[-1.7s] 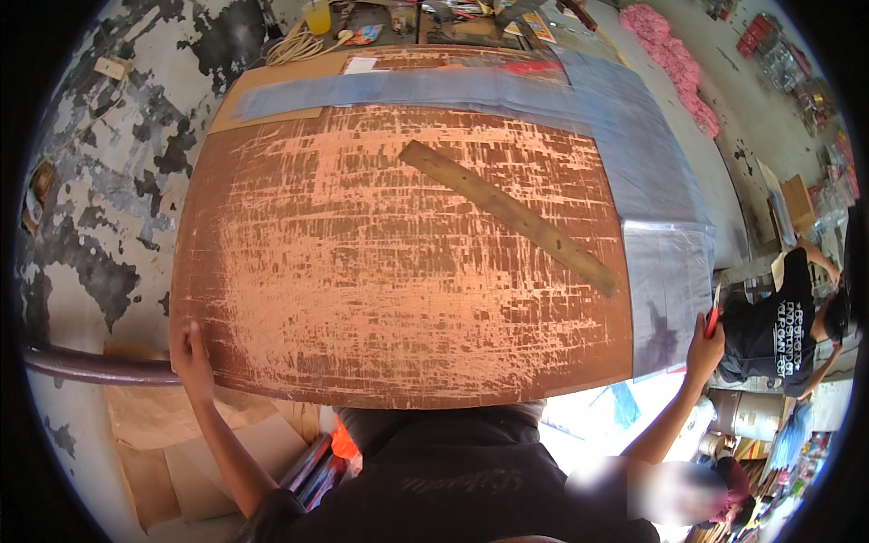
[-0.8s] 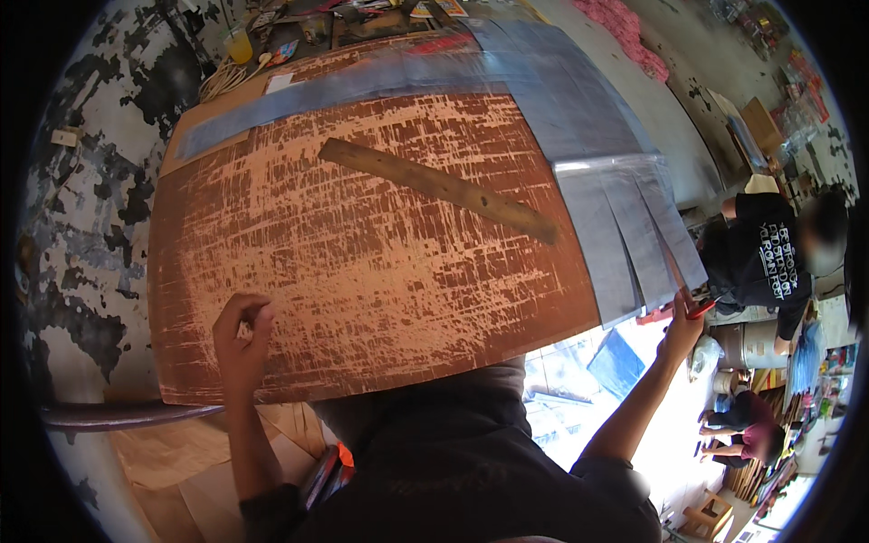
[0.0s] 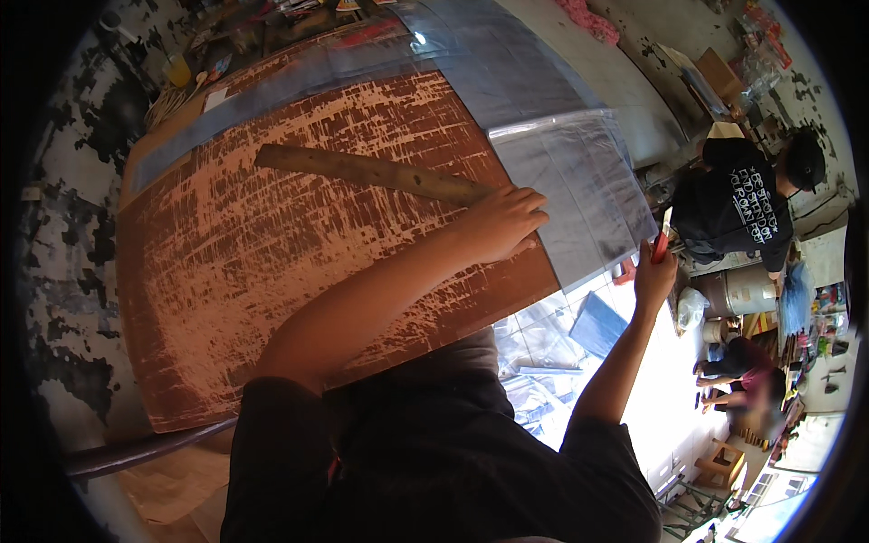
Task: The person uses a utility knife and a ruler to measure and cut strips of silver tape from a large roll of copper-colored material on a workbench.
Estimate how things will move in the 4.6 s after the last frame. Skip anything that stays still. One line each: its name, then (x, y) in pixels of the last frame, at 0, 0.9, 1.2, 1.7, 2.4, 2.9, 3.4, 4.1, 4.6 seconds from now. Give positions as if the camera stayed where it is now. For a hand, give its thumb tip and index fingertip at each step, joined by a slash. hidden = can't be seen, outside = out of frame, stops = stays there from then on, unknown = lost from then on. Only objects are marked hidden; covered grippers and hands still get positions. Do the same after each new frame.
red utility knife: (661, 243) (611, 289) (608, 288) (673, 237) (709, 204) (696, 233) (670, 258) (605, 135) (546, 115)
clear slit plastic sheet: (546, 122) (548, 129) (547, 129) (550, 123) (562, 122) (561, 119) (569, 123) (560, 120) (548, 121)
left hand: (531, 246)/(540, 225) (545, 240)/(547, 218) (546, 236)/(545, 220) (582, 194)/(585, 179) (511, 113)/(515, 124) (550, 122)/(545, 118) (526, 98)/(532, 111) (519, 92)/(538, 104) (513, 98)/(539, 107)
right hand: (642, 240)/(658, 248) (572, 298)/(601, 258) (569, 299)/(601, 260) (644, 221)/(657, 218) (675, 179)/(685, 178) (663, 209)/(676, 211) (636, 254)/(647, 239) (576, 151)/(598, 139) (553, 130)/(558, 117)

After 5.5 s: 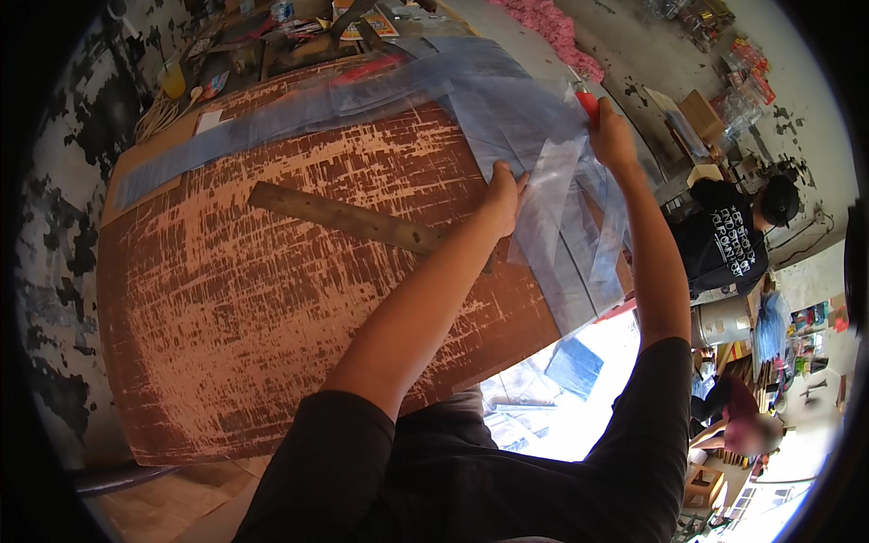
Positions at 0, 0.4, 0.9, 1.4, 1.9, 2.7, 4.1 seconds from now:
red utility knife: (587, 100) (604, 77) (618, 52) (591, 101) (576, 122) (578, 150) (582, 130)
clear slit plastic sheet: (546, 144) (558, 126) (568, 101) (563, 137) (541, 155) (532, 162) (547, 147)
left hand: (504, 161)/(510, 172) (513, 169)/(532, 175) (527, 170)/(540, 179) (538, 173)/(520, 168) (487, 126)/(521, 163) (515, 146)/(555, 154) (582, 186)/(591, 174)
right hand: (591, 121)/(599, 112) (609, 98)/(619, 88) (621, 67)/(628, 56) (595, 112)/(594, 101) (572, 150)/(577, 137) (568, 169)/(568, 156) (597, 150)/(596, 136)

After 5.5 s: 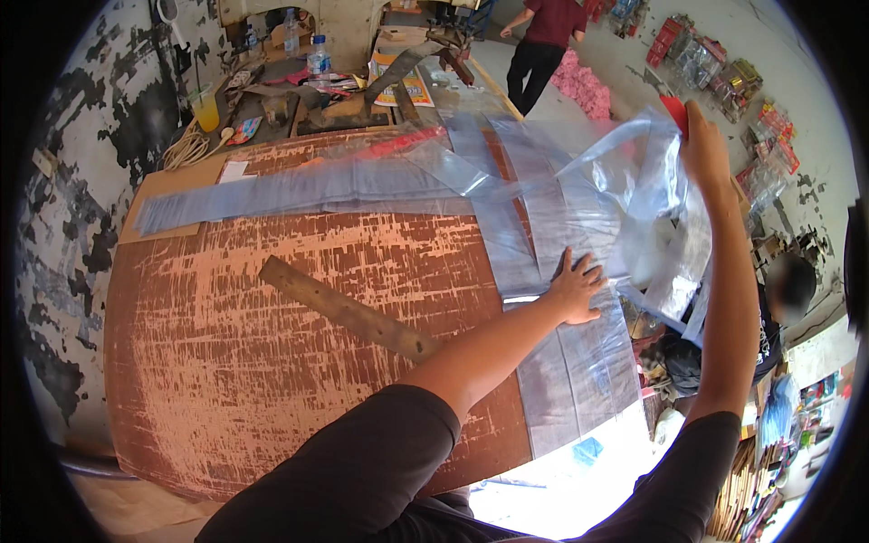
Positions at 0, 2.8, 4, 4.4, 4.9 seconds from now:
red utility knife: (675, 111) hidden (180, 357) (135, 344) (350, 299)
clear slit plastic sheet: (631, 170) hidden (168, 421) (182, 429) (246, 397)

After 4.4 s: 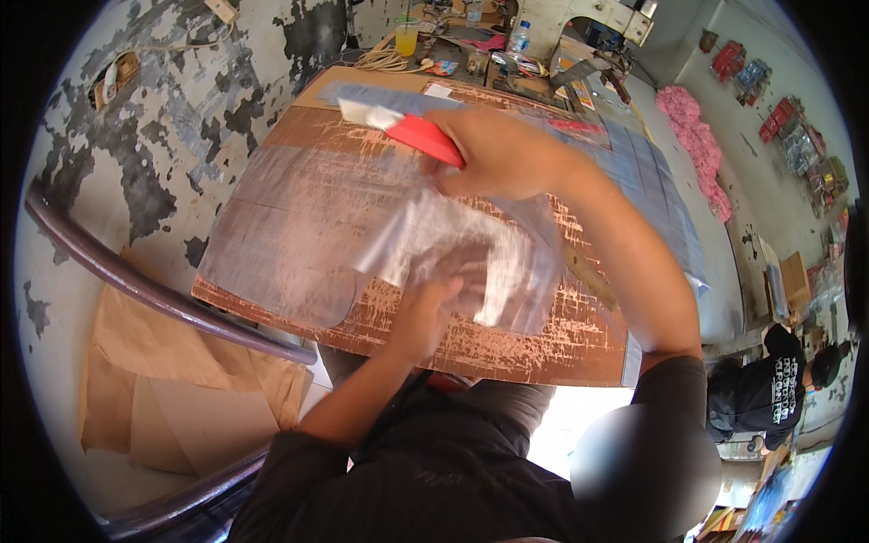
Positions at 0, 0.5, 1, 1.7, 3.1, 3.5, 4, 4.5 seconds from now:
red utility knife: (414, 133) (542, 208) (535, 194) (507, 144) (541, 192) (512, 173) (517, 166) (609, 63)
brass-colored metal ruler: (576, 263) (576, 263) (576, 263) (576, 263) (576, 263) (530, 208) (534, 206) (592, 126)
clear slit plastic sheet: (387, 231) (408, 258) (420, 263) (415, 255) (420, 261) (418, 256) (422, 251) (420, 237)
left hand: (456, 273)/(474, 257) (485, 347)/(499, 344) (519, 428)/(533, 417) (396, 315)/(361, 260) (379, 307)/(342, 251) (455, 402)/(472, 349) (453, 388)/(469, 333) (479, 349)/(475, 283)
right hand: (449, 187)/(435, 150) (524, 232)/(526, 216) (536, 211)/(536, 193) (512, 168)/(526, 145) (525, 217)/(541, 203) (506, 199)/(521, 188) (511, 193)/(520, 177) (588, 72)/(593, 54)

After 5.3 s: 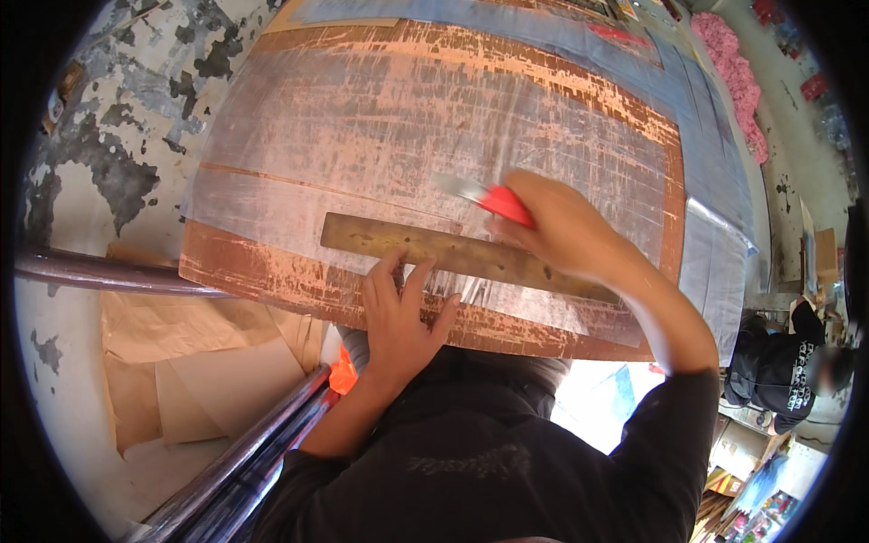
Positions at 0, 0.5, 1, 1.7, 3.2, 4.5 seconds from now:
red utility knife: (498, 202) (588, 319) (596, 318) stops
brass-colored metal ruler: (482, 258) (466, 253) (462, 262) (462, 265) (460, 281) (461, 281)
left hand: (454, 304)/(432, 263) (451, 270)/(398, 220) (456, 275)/(391, 222) (460, 274)/(393, 222) (449, 279)/(385, 227) (455, 280)/(390, 223)
right hand: (494, 232)/(507, 208) (559, 311)/(593, 299) stops

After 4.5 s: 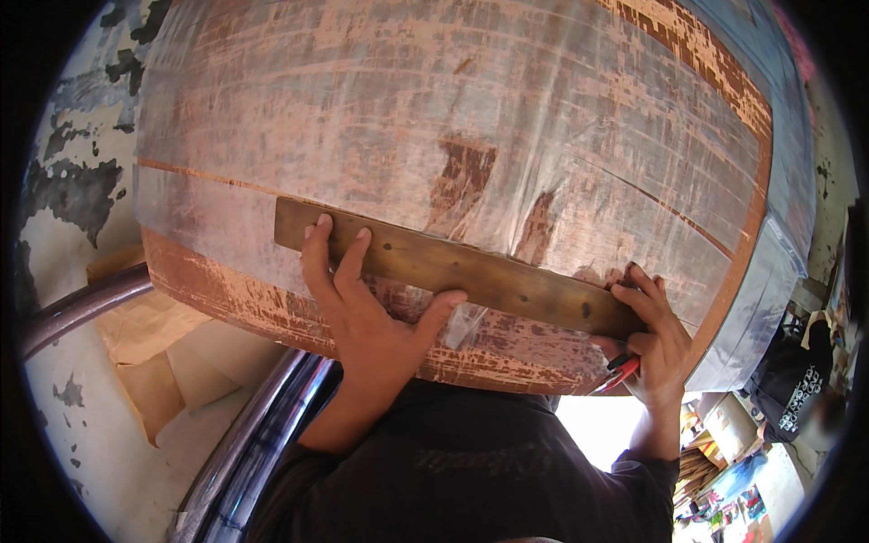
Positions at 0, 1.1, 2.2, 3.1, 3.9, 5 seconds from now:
red utility knife: (621, 373) (616, 367) (500, 259) (590, 290) (510, 259) (601, 348)
left hand: (457, 295)/(360, 229) (514, 352)/(505, 285) (520, 349)/(513, 289) (509, 345)/(510, 288) (515, 346)/(514, 289) (488, 347)/(468, 289)
right hand: (592, 343)/(635, 340) (599, 334)/(640, 336) (544, 294)/(508, 243) (625, 321)/(593, 269) (554, 292)/(520, 240) (602, 340)/(620, 321)

